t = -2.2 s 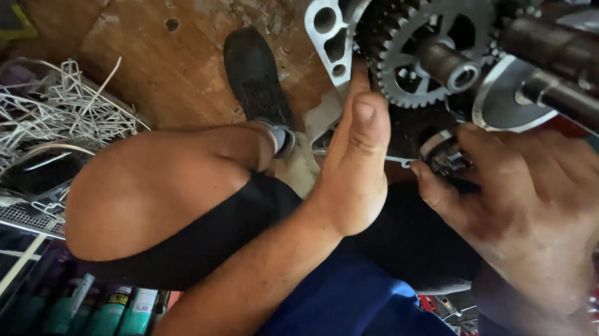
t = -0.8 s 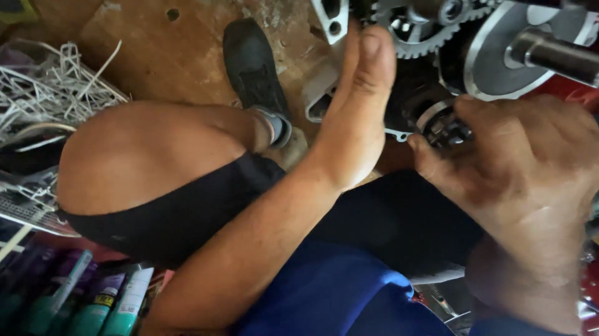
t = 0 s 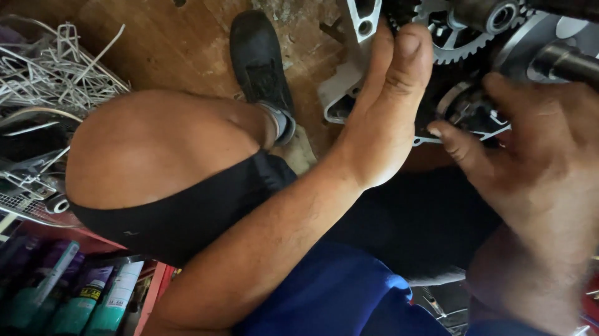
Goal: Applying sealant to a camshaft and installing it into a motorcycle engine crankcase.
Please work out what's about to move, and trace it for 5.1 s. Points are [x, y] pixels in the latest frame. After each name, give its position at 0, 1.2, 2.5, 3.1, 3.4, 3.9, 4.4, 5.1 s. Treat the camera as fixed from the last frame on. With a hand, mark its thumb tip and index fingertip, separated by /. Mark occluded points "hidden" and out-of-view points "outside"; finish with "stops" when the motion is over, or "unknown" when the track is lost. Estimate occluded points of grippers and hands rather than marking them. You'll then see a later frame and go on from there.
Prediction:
grooved dark metal camshaft (shift drum): [467, 106] [466, 104] [454, 97] [452, 102] [451, 100] [460, 108] [461, 109] [455, 108]
left hand: [405, 40]/[435, 31] [400, 55]/[392, 6] [407, 60]/[397, 0] [411, 70]/outside [392, 81]/outside [344, 69]/outside [337, 65]/outside [381, 69]/outside
right hand: [436, 125]/[499, 83] [440, 131]/[499, 76] [421, 127]/[490, 86] [425, 128]/[487, 89] [422, 122]/[490, 86] [437, 132]/[497, 103] [440, 139]/[502, 102] [420, 135]/[493, 117]

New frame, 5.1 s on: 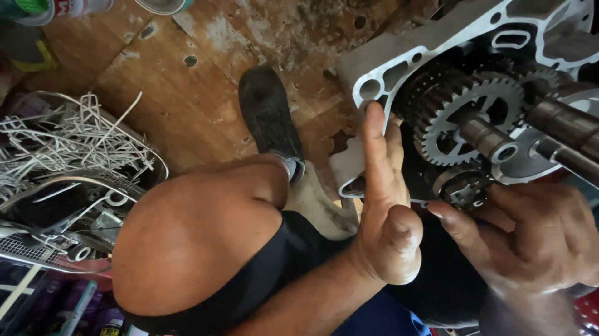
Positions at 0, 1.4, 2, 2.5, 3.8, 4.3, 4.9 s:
left hand: [399, 225]/[372, 112] [402, 231]/[380, 107] [406, 222]/[377, 105] [415, 217]/[383, 104] [412, 229]/[383, 107] [393, 220]/[380, 106] [383, 222]/[379, 103]
right hand: [430, 210]/[498, 196] [418, 201]/[494, 179] [424, 209]/[483, 173] [445, 204]/[494, 177] [449, 216]/[481, 177] [451, 220]/[519, 160] [437, 203]/[481, 175]

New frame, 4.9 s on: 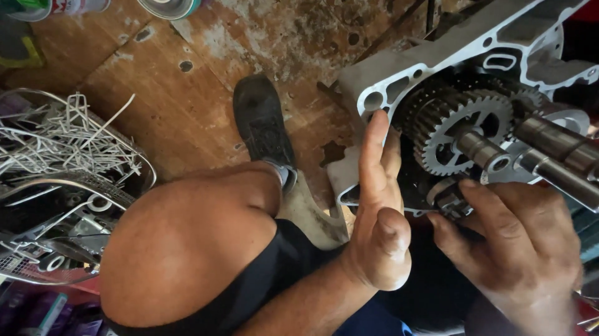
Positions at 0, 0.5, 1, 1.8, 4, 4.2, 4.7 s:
grooved dark metal camshaft (shift drum): [449, 195] [450, 196] [454, 198] [531, 232] [517, 307] [476, 288] [449, 279]
left hand: [389, 224]/[379, 115] [389, 225]/[382, 113] [394, 240]/[386, 118] [382, 192]/[370, 100] outside/[506, 304] [469, 335]/[455, 288] [443, 328]/[429, 284]
right hand: [429, 211]/[470, 185] [425, 204]/[472, 187] [441, 195]/[478, 184] outside/[598, 248] outside outside outside

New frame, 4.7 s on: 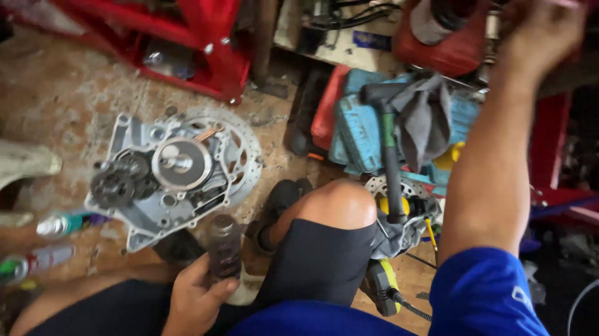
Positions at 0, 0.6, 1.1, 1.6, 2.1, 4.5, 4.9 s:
grooved dark metal camshaft (shift drum): [224, 248] [221, 255] [212, 275] [214, 297] [210, 302] [236, 260] [244, 220]
pink sealant applicator stick: [565, 4] [327, 231] [301, 262] [323, 248] [304, 240] hidden hidden
left hand: [235, 282]/[231, 262] [226, 292]/[215, 265] [217, 317]/[210, 285] outside/[224, 317] outside/[190, 301] [239, 298]/[233, 269] [252, 266]/[249, 241]
right hand: outside/[534, 5] [374, 249]/[365, 231] [329, 277]/[326, 272] [356, 256]/[341, 244] [331, 239]/[330, 235] unknown

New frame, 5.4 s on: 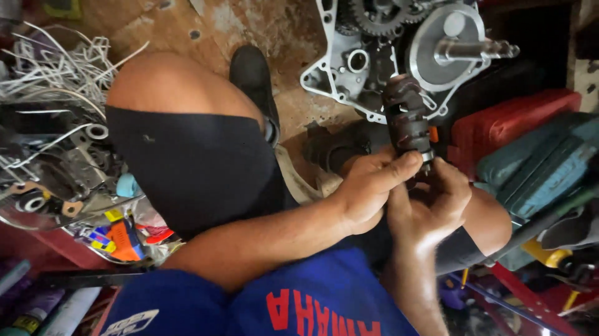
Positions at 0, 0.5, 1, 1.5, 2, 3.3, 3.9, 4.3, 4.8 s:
grooved dark metal camshaft (shift drum): [409, 123] [377, 79] [383, 69] [393, 68] [393, 67] [386, 63] [387, 65] [394, 69] [395, 71]
left hand: [421, 161]/[429, 161] [390, 93]/[409, 102] [385, 96]/[427, 108] [378, 114]/[426, 133] [370, 111]/[423, 136] [377, 122]/[416, 145] [381, 125]/[420, 149] [382, 129]/[418, 155] [376, 121]/[416, 146]
right hand: [401, 165]/[439, 165] [385, 104]/[410, 92] [378, 86]/[420, 66] [382, 80]/[418, 57] [378, 74]/[423, 54] [399, 78]/[387, 58] [396, 95]/[414, 37] [374, 81]/[428, 89] [378, 79]/[430, 78]

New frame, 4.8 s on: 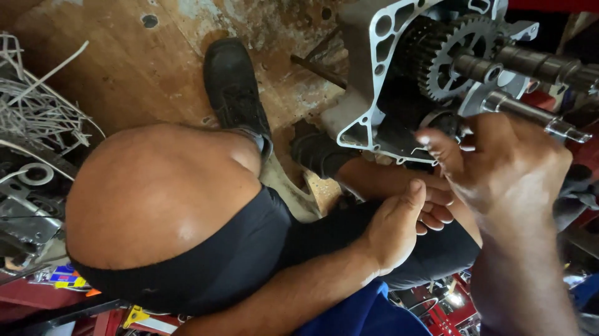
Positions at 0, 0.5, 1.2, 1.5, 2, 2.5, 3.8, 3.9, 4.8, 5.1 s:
grooved dark metal camshaft (shift drum): [440, 126] [444, 133] [441, 138] [441, 138] [441, 138] [441, 138] [431, 136] stops
left hand: [416, 181]/[453, 202] [405, 173]/[387, 104] [415, 121]/[437, 67] [415, 107]/[461, 66] [391, 114]/[437, 70] [428, 126]/[443, 73] [428, 127]/[399, 55] [423, 127]/[391, 55] [431, 119]/[394, 44] [417, 120]/[383, 42]
right hand: [424, 138]/[477, 137] [418, 155]/[473, 121] [458, 187]/[489, 143] [447, 179]/[479, 136] [452, 169]/[472, 136] [461, 165]/[477, 133] [426, 156]/[450, 135] [429, 156]/[450, 135] [429, 172]/[464, 112] [431, 175]/[446, 97]

